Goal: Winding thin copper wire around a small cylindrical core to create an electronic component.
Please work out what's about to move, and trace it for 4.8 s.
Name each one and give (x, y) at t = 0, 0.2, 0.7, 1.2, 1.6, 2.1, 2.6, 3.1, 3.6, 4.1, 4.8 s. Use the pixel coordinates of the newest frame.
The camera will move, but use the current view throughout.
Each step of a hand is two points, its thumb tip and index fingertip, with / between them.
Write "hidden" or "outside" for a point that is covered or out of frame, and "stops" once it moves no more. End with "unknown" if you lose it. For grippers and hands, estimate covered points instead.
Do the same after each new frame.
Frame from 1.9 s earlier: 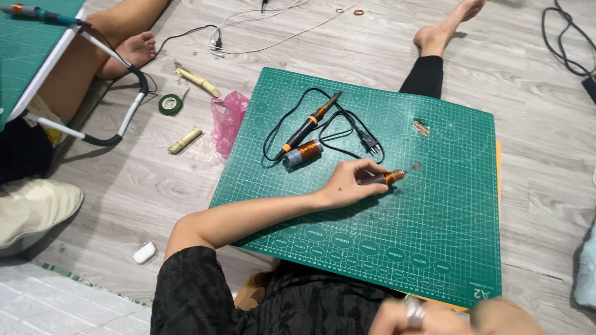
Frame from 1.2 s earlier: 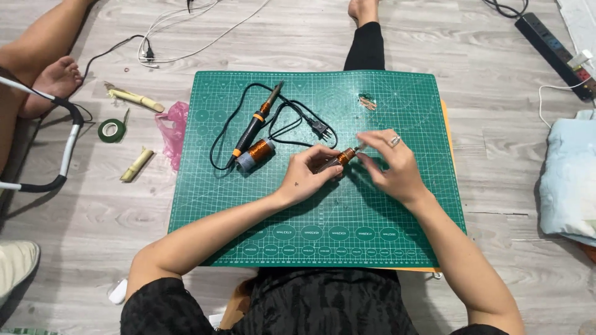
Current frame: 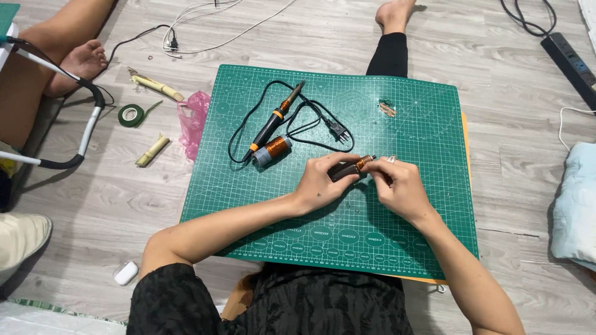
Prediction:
dark cylindrical core with copper winding: (354, 167) (354, 165) (348, 155) (341, 150) (340, 148) (345, 156) (362, 203) (362, 195) (349, 177) (354, 164) (347, 162)
thin curled copper wire: hidden hidden (357, 165) (361, 165) (364, 175) (365, 170) hidden hidden hidden (359, 172) (354, 170)
left hand: (357, 174)/(361, 156) (356, 173)/(359, 154) (347, 156)/(356, 140) (344, 152)/(352, 144) (343, 150)/(352, 142) (348, 158)/(357, 148) (362, 215)/(366, 194) (364, 204)/(359, 185) (359, 179)/(359, 171) (351, 167)/(349, 160) (346, 155)/(356, 156)
right hand: (374, 169)/(364, 172) (373, 168)/(363, 171) (364, 171)/(358, 166) (366, 166)/(362, 163) (370, 175)/(367, 174) (374, 172)/(369, 172) (366, 176)/(359, 175) (370, 171)/(367, 175) (368, 168)/(369, 176) (365, 173)/(362, 174) (359, 178)/(357, 166)

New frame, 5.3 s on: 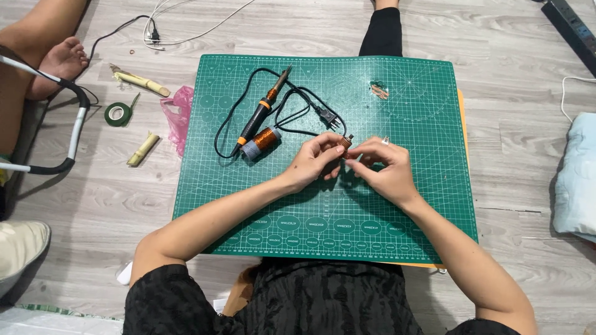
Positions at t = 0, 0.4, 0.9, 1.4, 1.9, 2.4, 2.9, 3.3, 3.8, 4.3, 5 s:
left hand: (338, 147)/(345, 143) (338, 142)/(345, 141) (346, 158)/(346, 142) (342, 157)/(344, 142) (341, 154)/(342, 139) (339, 156)/(344, 140) (342, 157)/(344, 138) (341, 156)/(342, 137) (347, 159)/(343, 136) (351, 159)/(342, 133) (345, 155)/(343, 137)
right hand: (350, 160)/(350, 152) (351, 159)/(350, 152) (352, 162)/(351, 154) (355, 159)/(357, 147) (361, 159)/(362, 143) (364, 157)/(362, 147) (363, 156)/(359, 154) (363, 155)/(359, 152) (350, 163)/(352, 156) (349, 163)/(349, 158) (356, 162)/(355, 148)

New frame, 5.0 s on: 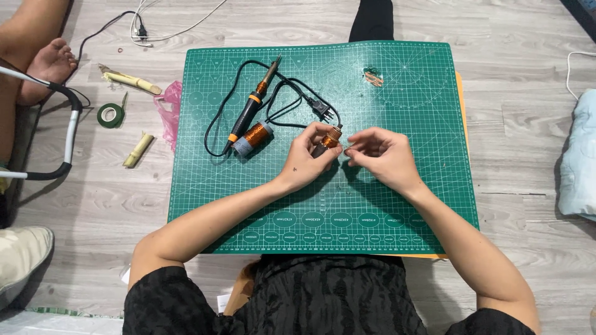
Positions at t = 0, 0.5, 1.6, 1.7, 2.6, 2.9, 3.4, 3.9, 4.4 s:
dark cylindrical core with copper winding: (328, 141) (332, 138) (327, 133) (328, 133) (331, 136) (322, 131) (313, 128) (319, 129) (319, 129)
thin curled copper wire: (346, 153) (352, 146) (344, 157) (345, 154) (370, 126) (377, 125) (358, 152) (362, 138) (366, 131)
left hand: (339, 148)/(336, 130) (331, 138)/(337, 129) (325, 135)/(331, 125) (326, 135)/(332, 126) (330, 136)/(336, 127) (320, 132)/(326, 123) (310, 125)/(314, 117) (315, 129)/(320, 120) (316, 129)/(320, 121)
right hand: (350, 155)/(348, 140) (354, 146)/(350, 142) (350, 156)/(344, 131) (353, 154)/(345, 132) (374, 127)/(376, 116) (378, 126)/(378, 111) (366, 156)/(355, 129) (371, 137)/(364, 134) (371, 132)/(370, 123)

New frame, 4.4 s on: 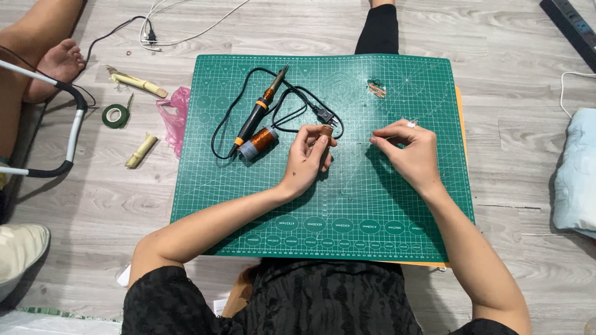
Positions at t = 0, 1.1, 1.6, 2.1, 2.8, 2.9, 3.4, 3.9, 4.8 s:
dark cylindrical core with copper winding: (325, 136) (315, 134) (315, 134) (316, 134) (315, 133) (316, 133) (327, 140) (330, 142) (358, 182)
thin curled copper wire: (372, 140) (414, 115) (419, 113) (430, 117) (431, 117) (425, 125) (428, 155) (430, 174) (434, 161)
left hand: (322, 135)/(326, 128) (312, 131)/(315, 123) (311, 130)/(315, 124) (316, 133)/(316, 125) (316, 133)/(316, 125) (317, 133)/(317, 125) (325, 142)/(329, 129) (326, 146)/(331, 130) (359, 189)/(366, 175)
right hand: (376, 140)/(375, 132) (424, 110)/(426, 101) (440, 108)/(447, 102) (458, 110)/(470, 108) (444, 112)/(460, 98) (437, 113)/(447, 106) (348, 153)/(345, 138) (362, 160)/(344, 158) (362, 167)/(351, 161)

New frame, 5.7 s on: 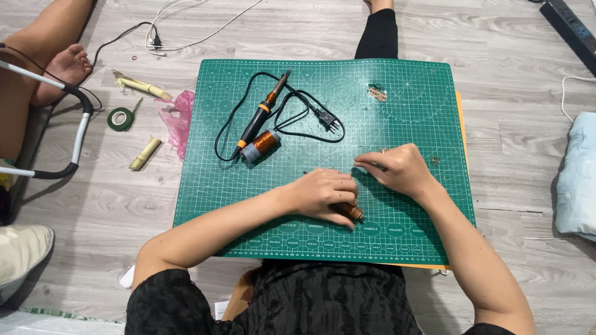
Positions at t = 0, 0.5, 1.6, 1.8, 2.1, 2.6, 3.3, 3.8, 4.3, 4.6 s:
dark cylindrical core with copper winding: (346, 210) (351, 194) (334, 147) (333, 146) (335, 152) (344, 180) (337, 153) (342, 171) (344, 178) (339, 166)
thin curled copper wire: (435, 160) (438, 163) (424, 175) (428, 177) (428, 178) hidden hidden hidden hidden hidden
left hand: (356, 229)/(351, 203) (352, 202)/(359, 184) (343, 156)/(339, 138) (342, 155)/(337, 138) (344, 160)/(343, 142) (346, 190)/(348, 167) (344, 163)/(341, 144) (349, 183)/(349, 165) (347, 192)/(349, 162) (347, 174)/(347, 158)
right hand: (363, 160)/(359, 160) (366, 152)/(364, 155) (361, 157)/(351, 158) (360, 160)/(353, 162) (359, 165)/(352, 164) (357, 161)/(356, 163) (357, 162)/(347, 164) (359, 164)/(352, 161) (358, 155)/(362, 159) (357, 164)/(355, 166)

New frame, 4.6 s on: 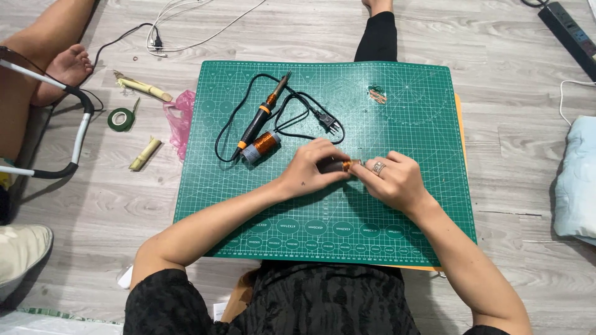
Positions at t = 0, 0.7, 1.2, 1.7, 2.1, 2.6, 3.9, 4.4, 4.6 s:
dark cylindrical core with copper winding: (340, 167) (337, 151) (337, 151) (328, 137) (320, 130) (310, 128) (319, 143) (313, 140) (312, 140)
left hand: (348, 175)/(348, 159) (341, 159)/(339, 142) (332, 143)/(340, 140) (325, 133)/(332, 131) (326, 135)/(329, 132) (313, 123)/(321, 127) (345, 160)/(330, 146) (338, 151)/(323, 141) (336, 149)/(323, 140)
right hand: (358, 164)/(356, 167) (358, 163)/(349, 164) (358, 162)/(350, 162) (362, 159)/(356, 159) (359, 160)/(353, 160) (365, 157)/(356, 156) (350, 160)/(343, 160) (358, 156)/(350, 150) (363, 153)/(355, 148)

